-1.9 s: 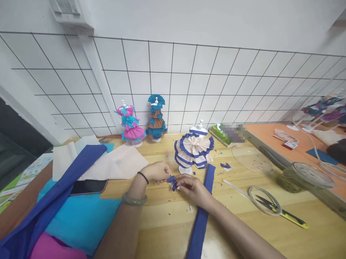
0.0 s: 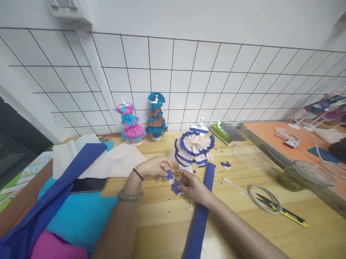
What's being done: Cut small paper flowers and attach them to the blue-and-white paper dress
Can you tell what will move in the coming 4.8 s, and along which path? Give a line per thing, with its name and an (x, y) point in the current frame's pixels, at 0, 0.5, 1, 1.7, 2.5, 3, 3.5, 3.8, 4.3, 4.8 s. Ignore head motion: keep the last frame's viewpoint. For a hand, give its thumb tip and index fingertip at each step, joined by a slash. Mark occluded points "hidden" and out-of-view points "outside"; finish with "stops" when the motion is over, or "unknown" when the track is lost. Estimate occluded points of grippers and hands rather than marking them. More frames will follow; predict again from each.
blue paper flower: (169, 175) (172, 178) (181, 186) (202, 157) (194, 152) (201, 154) (209, 168) (210, 171) (215, 169) (214, 170)
left hand: (170, 177)/(172, 169) (172, 175)/(178, 167) (182, 180)/(188, 169) (194, 150)/(190, 157) (196, 154)/(194, 157) (195, 154)/(190, 157) (203, 166)/(202, 165) (213, 170)/(213, 171) (219, 167)/(222, 170) (216, 168)/(221, 172)
right hand: (177, 187)/(175, 173) (185, 183)/(182, 183) (184, 182)/(186, 187) (208, 154)/(207, 157) (199, 152)/(198, 153) (207, 156)/(207, 158) (217, 167)/(217, 171) (215, 169)/(213, 170) (220, 172)/(215, 167) (220, 177)/(213, 167)

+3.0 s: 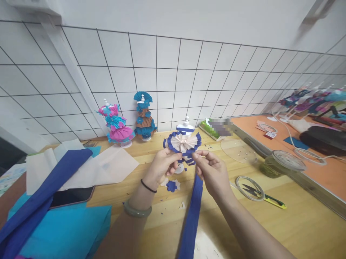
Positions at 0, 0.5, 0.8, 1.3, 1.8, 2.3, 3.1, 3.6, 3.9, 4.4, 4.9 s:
blue paper flower: (189, 153) (197, 166) (198, 169) (203, 166) (201, 168) (204, 169) (205, 168) (205, 168) (206, 170) (205, 168) (205, 167)
left hand: (183, 153)/(179, 157) (191, 165)/(190, 163) (200, 168)/(201, 168) (206, 165)/(209, 167) (203, 166)/(208, 169) (205, 168)/(206, 169) (203, 166)/(205, 169) (204, 167)/(206, 167) (205, 165)/(204, 164) (207, 168)/(205, 169) (206, 169)/(207, 168)
right hand: (195, 154)/(195, 156) (204, 165)/(205, 169) (203, 167)/(201, 168) (207, 169)/(202, 165) (208, 174)/(201, 166) (208, 169)/(203, 166) (210, 173)/(209, 159) (211, 172)/(210, 157) (213, 168)/(210, 156) (211, 169)/(213, 156) (210, 176)/(210, 160)

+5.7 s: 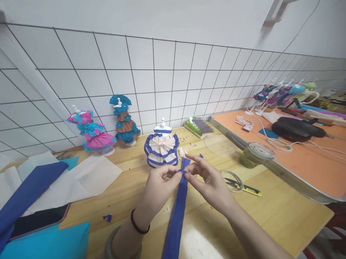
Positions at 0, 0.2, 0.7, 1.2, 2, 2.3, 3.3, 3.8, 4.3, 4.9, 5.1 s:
blue paper flower: (182, 172) (182, 170) (181, 171) (182, 170) (181, 172) (180, 170) (177, 156) (171, 155) (165, 155) (163, 154) (162, 155)
left hand: (183, 173)/(185, 173) (183, 172)/(184, 172) (184, 172)/(185, 174) (182, 171)/(184, 172) (182, 171)/(183, 173) (180, 168)/(182, 169) (162, 155)/(162, 163) (165, 154)/(163, 157) (164, 157)/(161, 160) stops
right hand: (187, 173)/(186, 156) (187, 172)/(188, 155) (189, 174)/(190, 156) (187, 178)/(184, 161) (187, 171)/(187, 156) (187, 174)/(187, 156) (180, 156)/(184, 141) (176, 154)/(181, 141) (169, 153)/(180, 139) stops

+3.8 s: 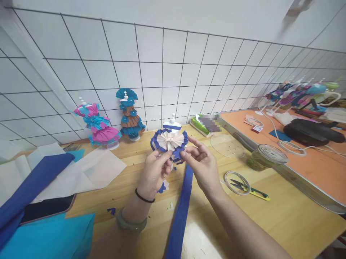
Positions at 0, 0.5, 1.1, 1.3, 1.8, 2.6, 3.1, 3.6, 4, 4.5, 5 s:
blue paper flower: (177, 153) (171, 153) stops
left hand: (172, 152)/(170, 154) (171, 155)/(167, 158) (170, 153)/(167, 158) (170, 154)/(166, 159) (170, 154)/(168, 157) (163, 154)/(161, 159) (161, 154)/(162, 161) (162, 155)/(161, 162) (162, 155)/(161, 159) (156, 156)/(157, 155) (164, 150)/(162, 158)
right hand: (184, 153)/(189, 139) (176, 151)/(188, 137) (174, 152)/(189, 136) (173, 151)/(188, 135) (173, 150)/(189, 134) (181, 155)/(193, 137) (175, 166)/(180, 144) (176, 165)/(179, 146) (175, 165)/(180, 145) (198, 166)/(202, 150) (202, 176)/(203, 161)

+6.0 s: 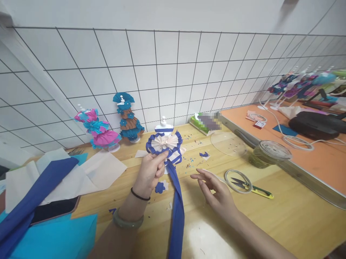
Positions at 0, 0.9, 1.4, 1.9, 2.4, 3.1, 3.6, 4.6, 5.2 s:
blue paper flower: (160, 187) (160, 187) (160, 187) (160, 195) (159, 196) (151, 191) (151, 192) (112, 178) (112, 177)
white paper flower: (165, 186) (165, 186) (165, 186) hidden hidden (154, 194) (156, 192) (163, 202) (164, 203)
left hand: (171, 152)/(161, 163) (154, 180)/(151, 181) (154, 183)/(153, 187) (150, 182)/(149, 185) (147, 185)/(148, 182) (148, 187)/(154, 178) (150, 190)/(152, 175) (106, 178)/(110, 172) (106, 179)/(110, 171)
right hand: (201, 182)/(197, 171) (215, 182)/(209, 172) (198, 193)/(190, 186) (164, 192)/(161, 186) (166, 192)/(160, 194) (159, 187)/(150, 178) (162, 188)/(153, 175) (166, 199)/(159, 190) (167, 201)/(161, 192)

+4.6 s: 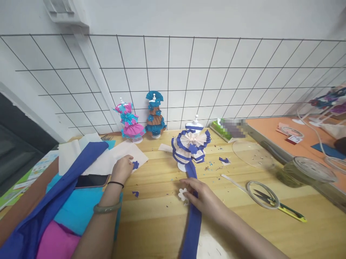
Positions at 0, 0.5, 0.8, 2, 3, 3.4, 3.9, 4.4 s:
white paper flower: (183, 194) (184, 195) (167, 194) (171, 192) stops
left hand: (131, 164)/(133, 159) (130, 164)/(134, 159) (131, 164)/(133, 159) (138, 156)/(139, 157) (191, 151)/(185, 155) (189, 150)/(185, 153) (188, 149)/(184, 153) (186, 149)/(183, 153)
right hand: (187, 192)/(180, 183) (188, 194)/(182, 185) (172, 193)/(163, 186) (185, 180)/(180, 181) (198, 151)/(199, 156) (193, 150)/(196, 154) stops

